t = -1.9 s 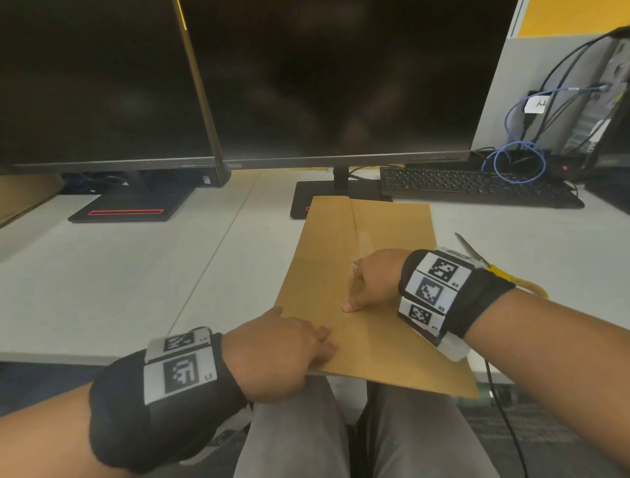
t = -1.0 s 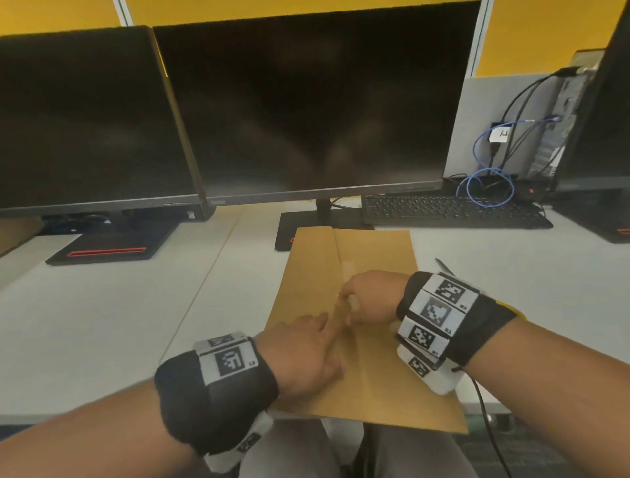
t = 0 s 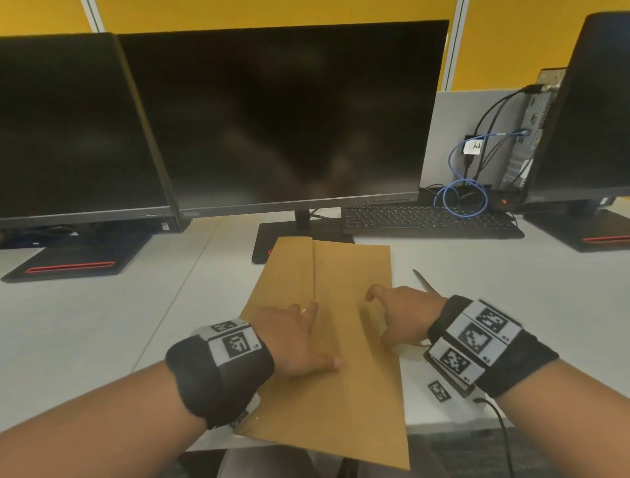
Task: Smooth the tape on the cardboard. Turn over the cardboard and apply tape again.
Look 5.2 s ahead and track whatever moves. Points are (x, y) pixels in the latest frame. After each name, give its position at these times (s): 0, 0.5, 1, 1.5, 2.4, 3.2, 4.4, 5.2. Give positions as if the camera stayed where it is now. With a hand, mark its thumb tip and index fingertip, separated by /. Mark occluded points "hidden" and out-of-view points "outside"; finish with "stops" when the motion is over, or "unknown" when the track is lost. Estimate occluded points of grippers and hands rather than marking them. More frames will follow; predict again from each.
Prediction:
brown cardboard sheet: (322, 335) (302, 341) (283, 351) (283, 356) (284, 352) (292, 324) (285, 326) (285, 326)
roll of clear tape: (406, 340) (393, 286) (384, 291) (376, 296) (353, 325) (357, 331) (349, 310) (331, 298)
left hand: (343, 364)/(321, 302) (280, 397)/(299, 325) (257, 370)/(285, 314) (261, 392)/(292, 325) (240, 301)/(216, 277) (282, 258)/(278, 235) (319, 306)/(323, 281) (310, 284)/(316, 268)
right hand: (383, 338)/(365, 297) (379, 293)/(353, 250) (372, 299)/(348, 261) (364, 300)/(341, 261) (347, 332)/(319, 300) (337, 338)/(317, 302) (338, 322)/(320, 281) (312, 297)/(315, 269)

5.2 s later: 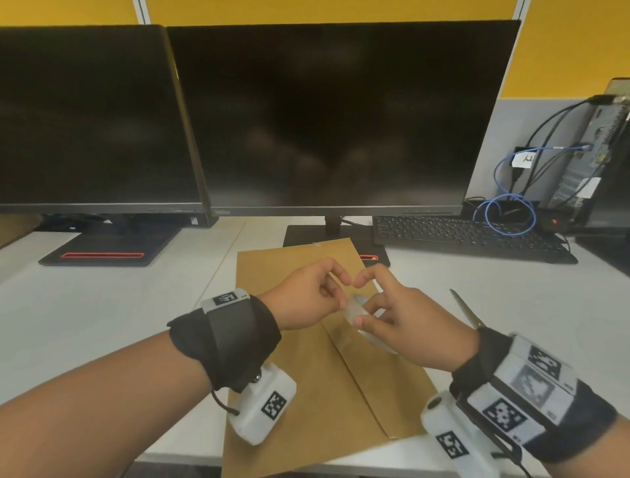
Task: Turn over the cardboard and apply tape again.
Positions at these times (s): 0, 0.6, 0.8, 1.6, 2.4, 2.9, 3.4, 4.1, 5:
roll of clear tape: (369, 320) (369, 319) (361, 322) (367, 362) (374, 374) (387, 394) (393, 391) (393, 405) (405, 420)
left hand: (343, 299)/(351, 282) (329, 286)/(335, 281) (316, 289)/(322, 280) (311, 307)/(318, 302) (314, 309)/(319, 305) (319, 314)/(321, 307) (324, 310)/(329, 311) (340, 346)/(334, 324) (358, 375)/(328, 343)
right hand: (348, 316)/(353, 287) (348, 313)/(353, 295) (356, 334)/(348, 321) (336, 359)/(331, 322) (352, 354)/(343, 325) (371, 351)/(362, 351) (376, 352)/(355, 336) (370, 357)/(346, 350) (374, 371)/(348, 356)

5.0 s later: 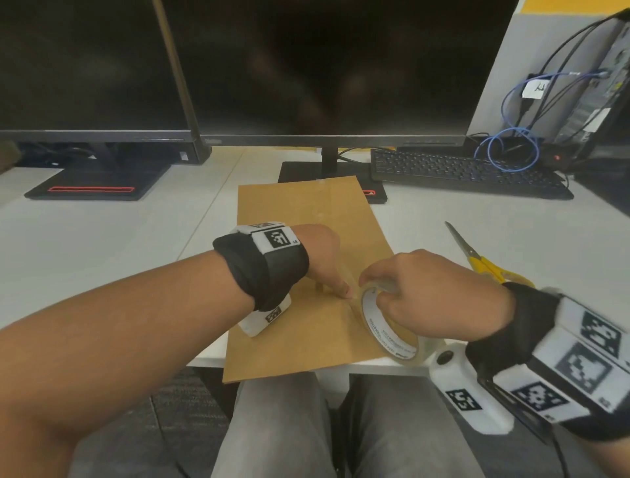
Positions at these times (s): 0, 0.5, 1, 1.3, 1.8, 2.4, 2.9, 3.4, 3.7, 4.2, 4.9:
roll of clear tape: (396, 322) (398, 325) (399, 330) (400, 322) (407, 335) (416, 340) (427, 358) (434, 371) (433, 375) (443, 388) (446, 371)
left hand: (352, 294)/(323, 268) (360, 307)/(326, 277) (366, 311)/(337, 271) (367, 307)/(357, 302) (359, 304)/(346, 304) (376, 320)/(351, 304) (374, 322)/(352, 300) (381, 329)/(354, 304) (380, 330)/(354, 304) (383, 335)/(355, 305) (389, 338)/(356, 301)
right hand: (369, 280)/(344, 271) (378, 305)/(356, 268) (378, 289)/(346, 263) (383, 289)/(367, 263) (379, 292)/(351, 277) (393, 302)/(360, 288) (395, 309)/(366, 288) (395, 328)/(375, 311) (407, 342)/(378, 312) (410, 347)/(377, 323) (406, 333)/(380, 308)

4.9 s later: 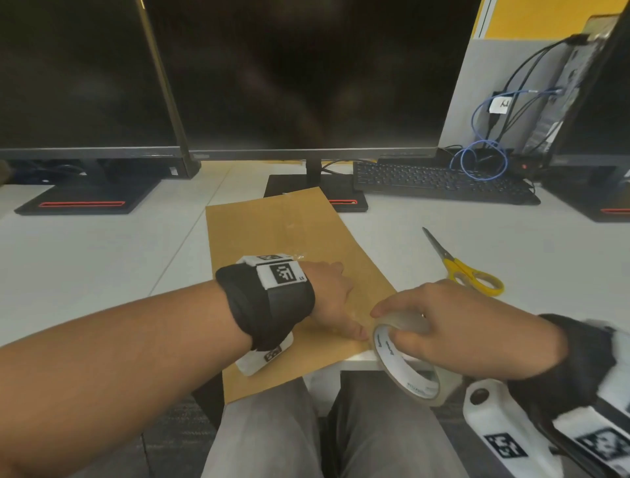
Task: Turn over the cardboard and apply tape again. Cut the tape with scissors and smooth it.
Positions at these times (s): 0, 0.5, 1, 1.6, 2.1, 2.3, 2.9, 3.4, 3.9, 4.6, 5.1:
brown cardboard sheet: (295, 281) (284, 263) (258, 272) (263, 284) (257, 283) (257, 283) (278, 294) (283, 299) stops
roll of clear tape: (413, 358) (412, 295) (398, 253) (389, 234) (386, 225) (385, 220) (387, 220) (392, 219) (393, 219) (390, 218) (389, 216)
yellow-handled scissors: (459, 268) (459, 268) (459, 268) (459, 268) (459, 268) (459, 268) (459, 268) (459, 268) (459, 255) (457, 260) (443, 253)
left hand: (368, 335)/(338, 302) (369, 295)/(337, 272) (339, 259)/(312, 246) (334, 240)/(317, 234) (386, 233)/(379, 213) (387, 226)/(377, 220) (398, 227)/(381, 223) (404, 230)/(384, 225) (401, 229)/(388, 227) (382, 223)/(375, 225) (389, 219)/(378, 220)
right hand: (377, 325)/(355, 305) (389, 281)/(373, 260) (390, 247)/(369, 232) (392, 225)/(370, 217) (393, 220)/(371, 212) (401, 224)/(396, 201) (390, 312)/(371, 298) (404, 297)/(385, 277) (451, 268)/(441, 263) (461, 278)/(453, 255) (441, 267)/(446, 264)

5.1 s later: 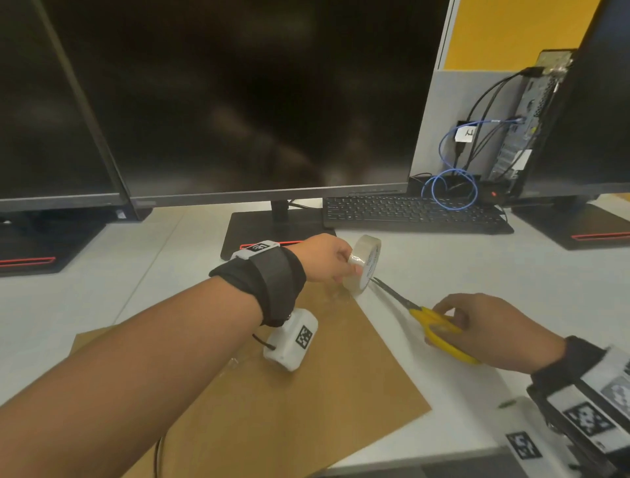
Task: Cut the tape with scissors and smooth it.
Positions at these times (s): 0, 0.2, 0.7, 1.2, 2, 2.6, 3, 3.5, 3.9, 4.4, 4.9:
roll of clear tape: (362, 264) (361, 264) (350, 259) (354, 259) (350, 259) (347, 258) (343, 257) (344, 255) (341, 245) (346, 244) (370, 259)
yellow-handled scissors: (425, 317) (416, 311) (426, 321) (401, 329) (404, 324) (387, 320) (373, 310) (369, 309) (371, 307) (411, 295) (433, 306)
left hand: (362, 269)/(350, 267) (361, 267)/(350, 267) (348, 262)/(340, 261) (351, 262)/(343, 260) (351, 259)/(341, 261) (345, 258)/(335, 259) (343, 257)/(335, 258) (345, 254)/(335, 257) (343, 247)/(332, 250) (342, 252)/(340, 250) (353, 265)/(366, 261)
right hand: (423, 326)/(428, 320) (414, 317)/(417, 312) (428, 333)/(425, 324) (401, 335)/(406, 326) (405, 330)/(410, 322) (385, 322)/(390, 310) (371, 314)/(379, 306) (367, 313)/(374, 304) (369, 310)/(379, 302) (408, 300)/(418, 285) (440, 309)/(441, 298)

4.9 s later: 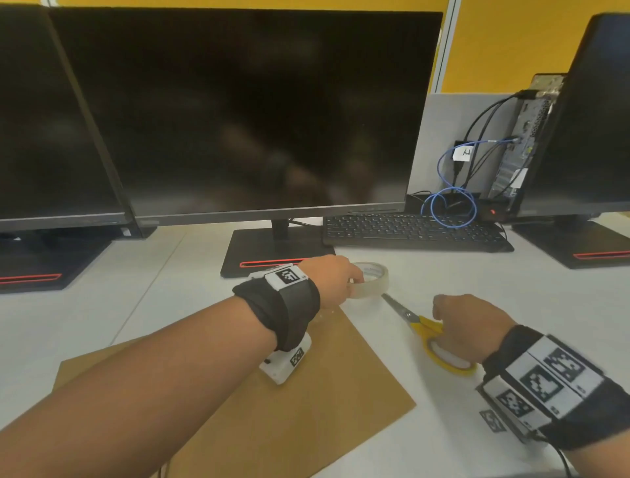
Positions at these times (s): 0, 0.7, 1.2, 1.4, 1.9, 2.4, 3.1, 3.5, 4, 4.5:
brown cardboard sheet: (234, 396) (234, 396) (229, 402) (229, 401) (223, 409) (222, 415) (220, 377) (234, 361) stops
roll of clear tape: (366, 279) (368, 295) stops
left hand: (350, 284)/(363, 280) (334, 292)/(350, 279) (262, 346)/(308, 318) (257, 347)/(305, 324) (225, 368)/(268, 350) (190, 396)/(247, 372) (235, 420)/(256, 343) (237, 405)/(263, 331) (241, 417)/(244, 338) (191, 414)/(172, 335)
right hand: (438, 329)/(439, 319) (389, 321)/(381, 316) (345, 347)/(303, 323) (345, 347)/(305, 326) (350, 349)/(308, 329) (318, 349)/(301, 331) (266, 395)/(265, 348) (273, 383)/(278, 337) (284, 384)/(290, 328) (281, 384)/(288, 329)

